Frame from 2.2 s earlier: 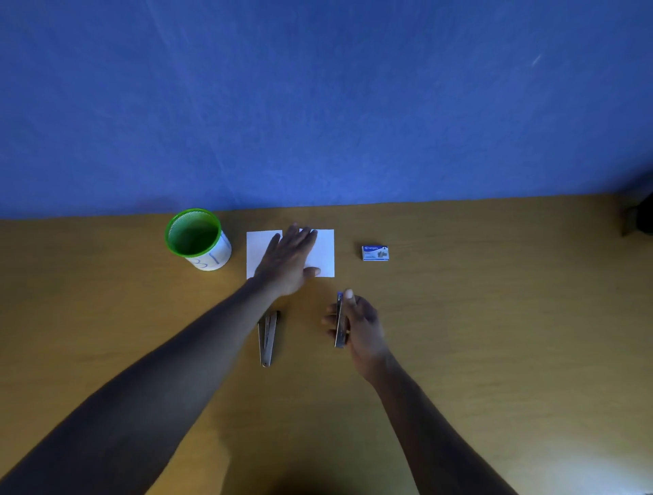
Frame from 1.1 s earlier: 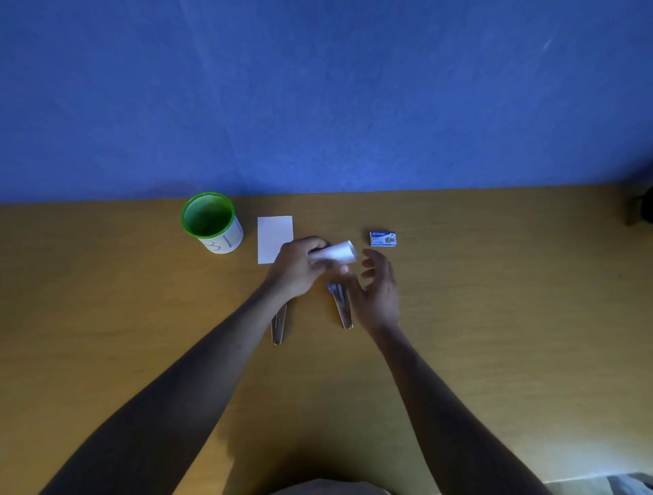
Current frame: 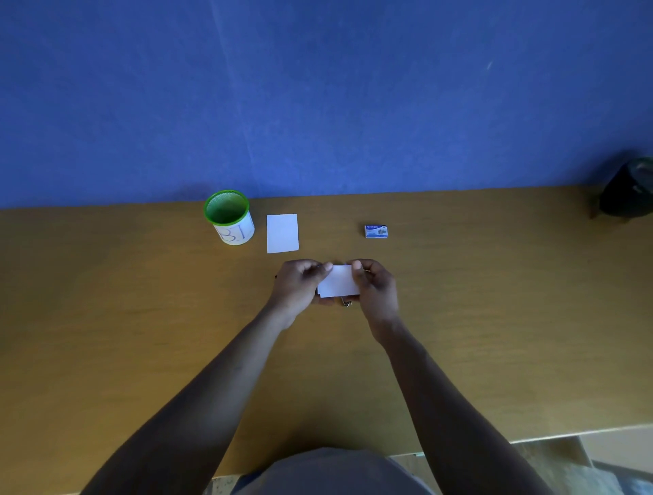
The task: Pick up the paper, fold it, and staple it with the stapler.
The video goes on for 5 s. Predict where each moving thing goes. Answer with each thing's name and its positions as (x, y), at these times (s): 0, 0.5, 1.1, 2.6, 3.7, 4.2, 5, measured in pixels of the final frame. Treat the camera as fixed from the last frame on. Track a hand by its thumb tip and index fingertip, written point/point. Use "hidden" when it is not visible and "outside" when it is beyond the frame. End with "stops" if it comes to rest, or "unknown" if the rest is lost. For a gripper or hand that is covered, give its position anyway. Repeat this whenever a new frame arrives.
small white paper slip: (339, 282) (335, 289) (332, 293) (310, 283) (309, 273) (319, 274) (322, 273)
blue-tipped metal stapler: (346, 301) (346, 301) (346, 301) (342, 281) (334, 291) (324, 292) (325, 295)
left hand: (332, 264)/(331, 280) (331, 272)/(329, 283) (323, 277)/(328, 283) (305, 276)/(301, 277) (304, 263)/(302, 266) (315, 265)/(313, 268) (326, 272)/(331, 282)
right hand: (354, 263)/(348, 270) (350, 270)/(348, 280) (349, 275)/(346, 284) (342, 284)/(341, 275) (333, 274)/(325, 286) (320, 277)/(310, 286) (323, 279)/(316, 284)

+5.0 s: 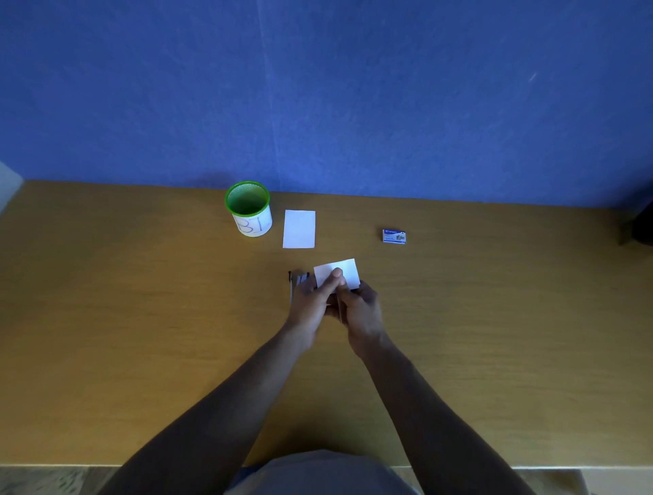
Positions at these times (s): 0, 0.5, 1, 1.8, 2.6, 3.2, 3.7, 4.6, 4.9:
small white paper slip: (337, 275) (335, 275) (326, 271) (323, 270) (341, 285) (331, 285) (314, 276) (287, 273) (285, 270)
blue-tipped metal stapler: (340, 297) (338, 297) (349, 293) (357, 290) hidden hidden hidden hidden (360, 288)
left hand: (341, 274)/(345, 284) (340, 271)/(343, 280) (319, 268)/(326, 274) (320, 275)/(320, 273) (320, 277)/(323, 271) (320, 284)/(318, 287) (301, 272)/(303, 261) (274, 266)/(276, 267) (271, 260)/(273, 268)
right hand: (338, 281)/(330, 284) (335, 284)/(326, 285) (349, 276)/(335, 284) (346, 282)/(368, 285) (353, 285)/(358, 277) (345, 287)/(346, 279) (330, 279)/(325, 263) (305, 243)/(286, 262) (294, 259)/(288, 261)

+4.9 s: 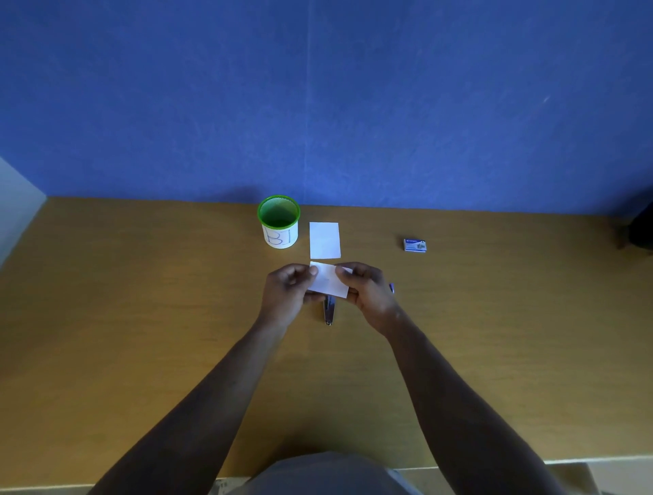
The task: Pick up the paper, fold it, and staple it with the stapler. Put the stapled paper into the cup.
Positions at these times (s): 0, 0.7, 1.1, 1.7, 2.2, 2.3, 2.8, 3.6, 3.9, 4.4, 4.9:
small white paper slip: (330, 280) (316, 253) (303, 209) (286, 210) (280, 221) stops
black-tipped metal stapler: (330, 307) (330, 307) (330, 307) (330, 307) (330, 307) (330, 307) (330, 303) (335, 293) (335, 288) (331, 280) (336, 302)
left hand: (315, 270)/(316, 278) (286, 248)/(279, 236) (293, 233)/(262, 199) (293, 220)/(271, 194) (283, 208)/(258, 194) (274, 214)/(256, 205) (324, 300)/(327, 305) (328, 282)/(334, 289) (323, 276)/(329, 286) (325, 267)/(336, 263) (334, 257)/(344, 258)
right hand: (337, 269)/(329, 271) (326, 255)/(326, 251) (318, 210)/(317, 202) (298, 204)/(293, 201) (319, 201)/(322, 209) (332, 218)/(333, 224) (340, 296)/(337, 297) (337, 283)/(335, 292) (343, 279)/(344, 288) (354, 268)/(331, 274) (339, 290)/(327, 282)

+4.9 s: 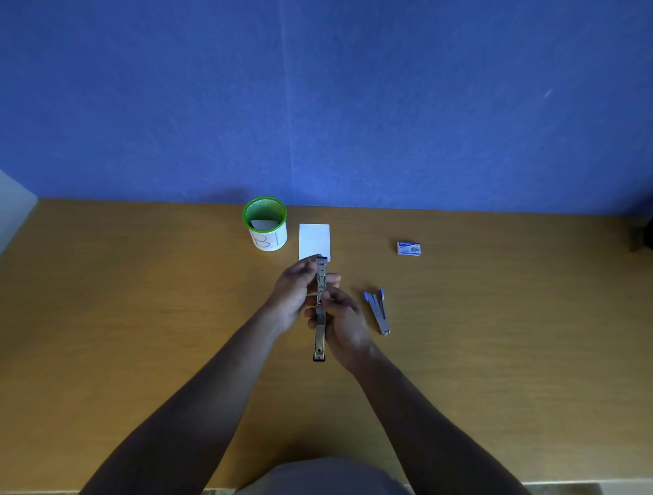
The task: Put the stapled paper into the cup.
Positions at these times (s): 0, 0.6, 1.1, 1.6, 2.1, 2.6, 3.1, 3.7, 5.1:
left hand: (316, 263)/(327, 264) (316, 270)/(321, 262) (324, 285)/(326, 279) (318, 296)/(326, 277) (325, 303)/(335, 298) (321, 282)/(319, 264) (320, 285)/(320, 270) (309, 282)/(314, 278) (277, 232)/(280, 226)
right hand: (320, 297)/(308, 290) (322, 294)/(315, 295) (329, 297)/(322, 298) (324, 299)/(313, 294) (327, 302)/(319, 300) (326, 297)/(317, 300) (326, 301)/(319, 304) (333, 297)/(322, 299) (328, 288)/(315, 284)

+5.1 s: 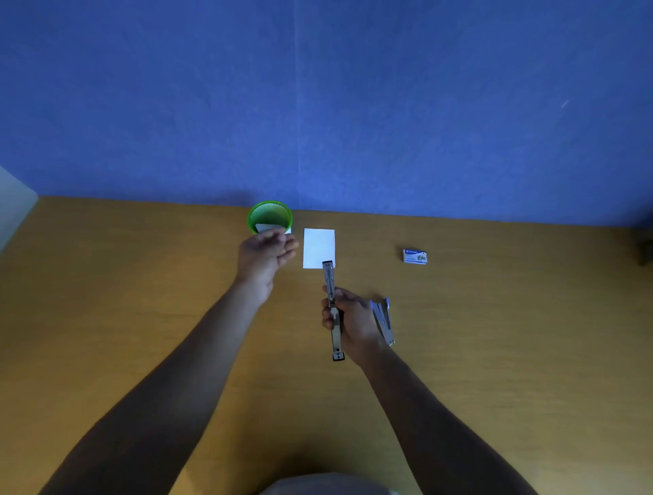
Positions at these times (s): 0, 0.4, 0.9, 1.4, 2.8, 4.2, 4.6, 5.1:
black-tipped metal stapler: (334, 310) (337, 292) (335, 290) (335, 300) (340, 283) (336, 355) stops
small blue staple box: (415, 256) (415, 256) (415, 256) (415, 256) (377, 262) (360, 299) stops
left hand: (284, 239)/(286, 233) (276, 213)/(272, 202) (321, 252)/(320, 244) (325, 305)/(328, 299) (330, 295)/(324, 271) (330, 310)/(330, 288) stops
right hand: (334, 298)/(321, 293) (335, 294)/(324, 291) (332, 295)/(321, 289) (334, 299)/(320, 297) (381, 270)/(378, 254) (366, 297)/(368, 301) (367, 300)/(369, 302) (358, 301)/(369, 302)

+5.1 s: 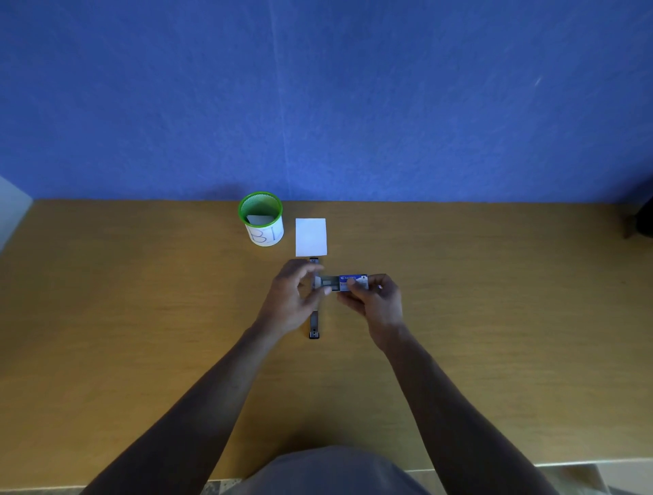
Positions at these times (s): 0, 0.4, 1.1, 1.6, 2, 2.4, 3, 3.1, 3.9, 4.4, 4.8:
small strip of staples: hidden hidden hidden hidden (318, 265) (298, 278) (299, 285) (299, 286) hidden hidden hidden
left hand: (326, 289)/(322, 271) (326, 289)/(328, 285) (331, 279)/(330, 280) (327, 278)/(330, 283) (312, 265)/(314, 265) (297, 279)/(296, 280) (300, 288)/(293, 283) (299, 288)/(291, 280) (332, 285)/(334, 276) (340, 292)/(336, 285) (331, 281)/(330, 289)

